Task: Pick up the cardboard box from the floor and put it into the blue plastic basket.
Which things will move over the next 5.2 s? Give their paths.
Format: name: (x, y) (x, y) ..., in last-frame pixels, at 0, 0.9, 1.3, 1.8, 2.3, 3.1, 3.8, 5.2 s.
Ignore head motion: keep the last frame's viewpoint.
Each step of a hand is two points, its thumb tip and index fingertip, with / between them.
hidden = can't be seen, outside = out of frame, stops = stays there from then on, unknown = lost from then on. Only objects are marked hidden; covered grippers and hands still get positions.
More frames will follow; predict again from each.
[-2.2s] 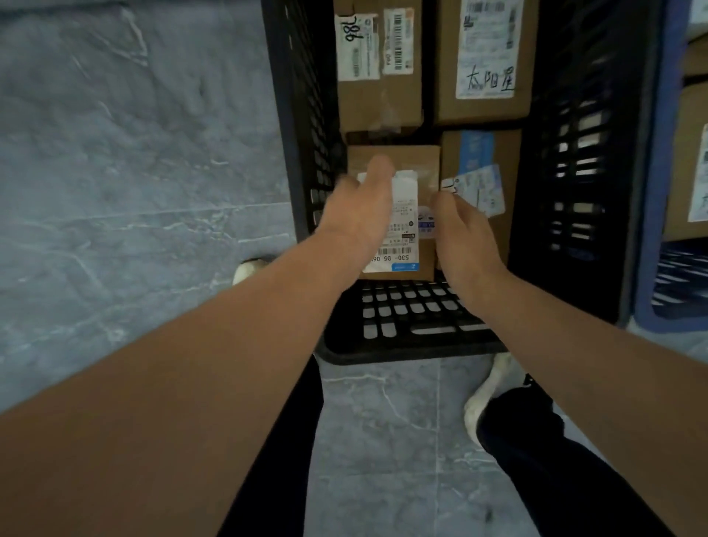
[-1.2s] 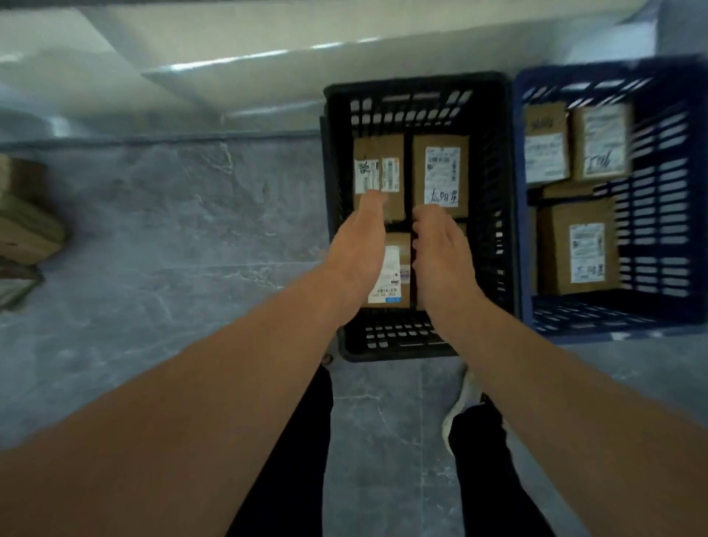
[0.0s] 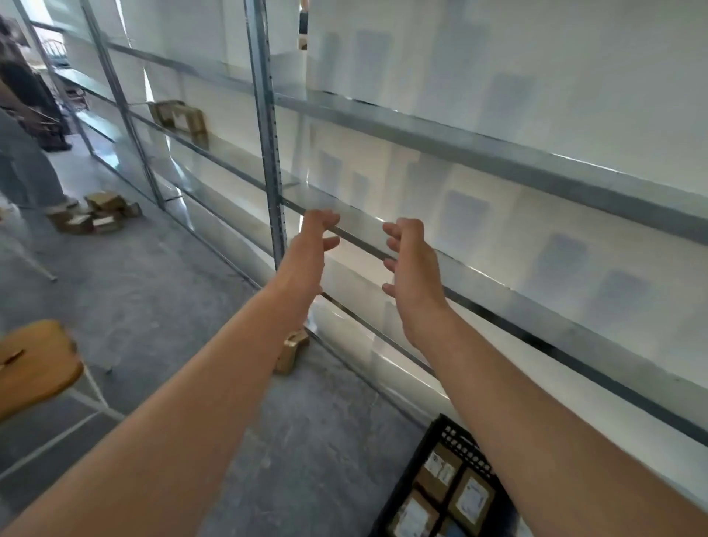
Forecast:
cardboard box marked 7786: (265, 340) (265, 340) (265, 340) (265, 340) (265, 340) (262, 338) (248, 260) (229, 8)
left hand: (328, 209)/(346, 216) (190, 209)/(207, 216) (207, 205)/(214, 213) (215, 219)/(222, 227) (240, 275)/(244, 286) (246, 305)/(251, 308) (224, 224)/(230, 234) outside
right hand: (400, 219)/(373, 222) (233, 205)/(228, 215) (235, 196)/(235, 210) (236, 216)/(232, 228) (254, 275)/(249, 287) (259, 299)/(270, 314) (240, 224)/(235, 233) outside

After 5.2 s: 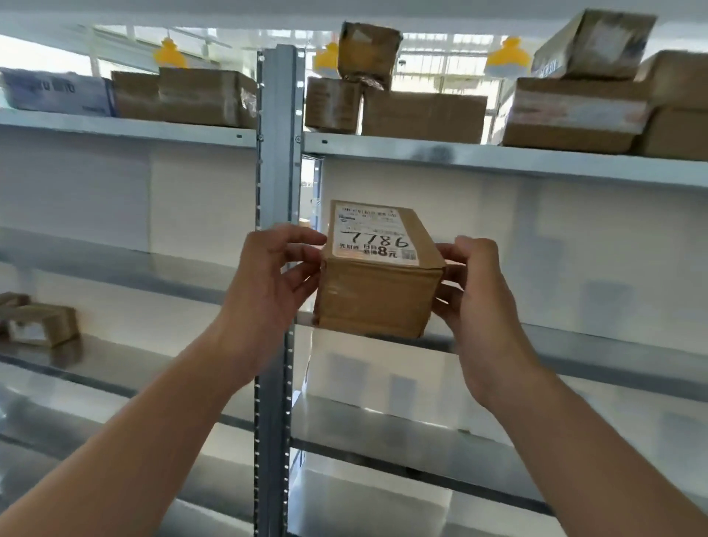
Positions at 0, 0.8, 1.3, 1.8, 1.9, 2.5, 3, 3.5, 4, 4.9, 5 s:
cardboard box marked 7786: (378, 269) (700, 370) hidden hidden hidden outside outside outside outside outside outside
left hand: (301, 233)/(321, 243) (551, 312)/(612, 316) unknown
right hand: (456, 238)/(418, 250) outside unknown

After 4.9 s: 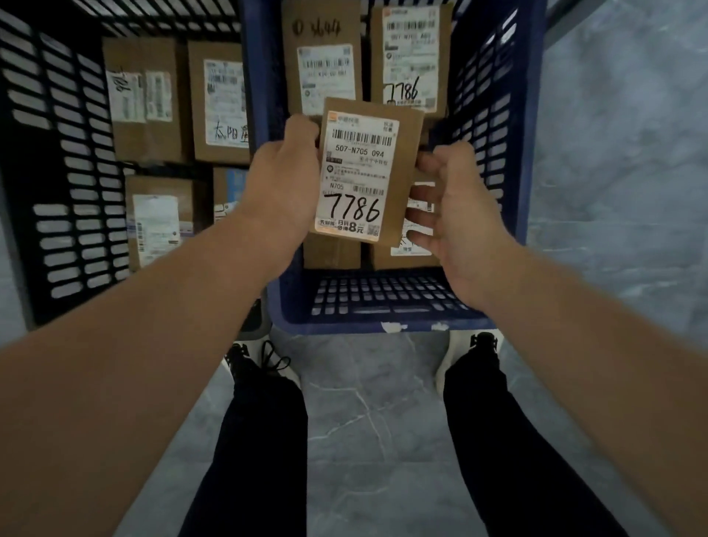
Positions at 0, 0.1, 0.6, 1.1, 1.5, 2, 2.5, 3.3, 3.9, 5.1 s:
cardboard box marked 7786: (366, 172) (365, 183) (336, 208) (336, 214) (336, 214) (336, 214) (336, 214) hidden hidden hidden
left hand: (306, 129)/(329, 162) (311, 148)/(335, 178) (321, 183)/(341, 200) (324, 188)/(343, 199) (319, 101)/(346, 145) unknown
right hand: (435, 154)/(399, 172) (424, 170)/(395, 188) (381, 193)/(355, 202) (377, 200)/(353, 212) (379, 133)/(349, 151) unknown

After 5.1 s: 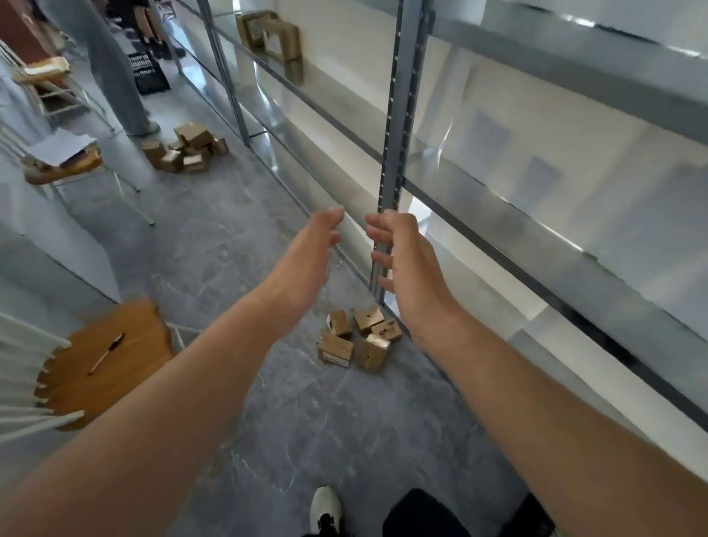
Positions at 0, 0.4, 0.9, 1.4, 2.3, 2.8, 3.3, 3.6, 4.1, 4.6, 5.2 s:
taped cardboard box with handwritten Chinese characters: (373, 352) (373, 352) (373, 352) (373, 352) (368, 341) (361, 301) (345, 227) (339, 107) outside hidden hidden
left hand: (342, 205)/(343, 210) (365, 200)/(368, 207) (362, 254)/(367, 261) (360, 301)/(362, 303) (356, 313)/(369, 319) (343, 276)/(353, 288) (303, 191)/(324, 205) (271, 58)/(310, 73) outside unknown
right hand: (387, 210)/(366, 207) (390, 201)/(373, 206) (375, 252)/(368, 257) (369, 304)/(367, 309) (381, 321)/(371, 328) (376, 283)/(371, 292) (354, 205)/(347, 213) (345, 65)/(351, 69) unknown

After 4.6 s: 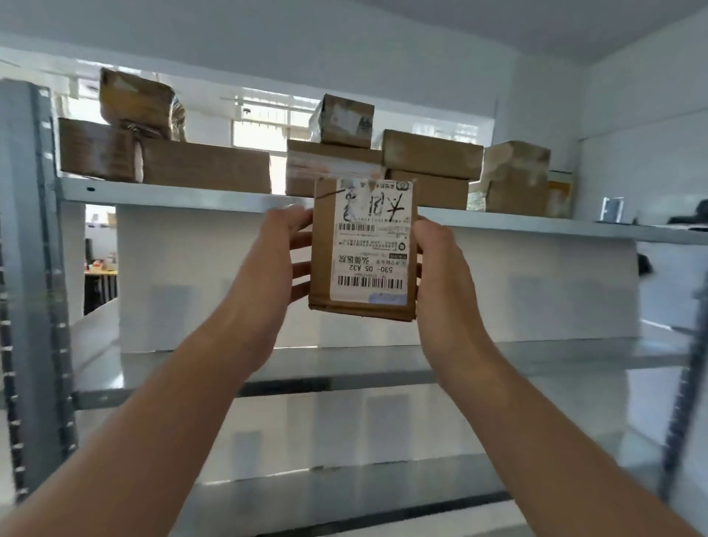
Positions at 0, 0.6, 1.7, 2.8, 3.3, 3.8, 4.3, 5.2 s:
taped cardboard box with handwritten Chinese characters: (364, 248) (618, 350) outside outside outside outside outside outside
left hand: (288, 205)/(334, 211) (508, 278)/(579, 292) outside outside outside outside outside outside
right hand: (423, 223)/(381, 221) outside/(652, 314) outside outside outside outside outside outside

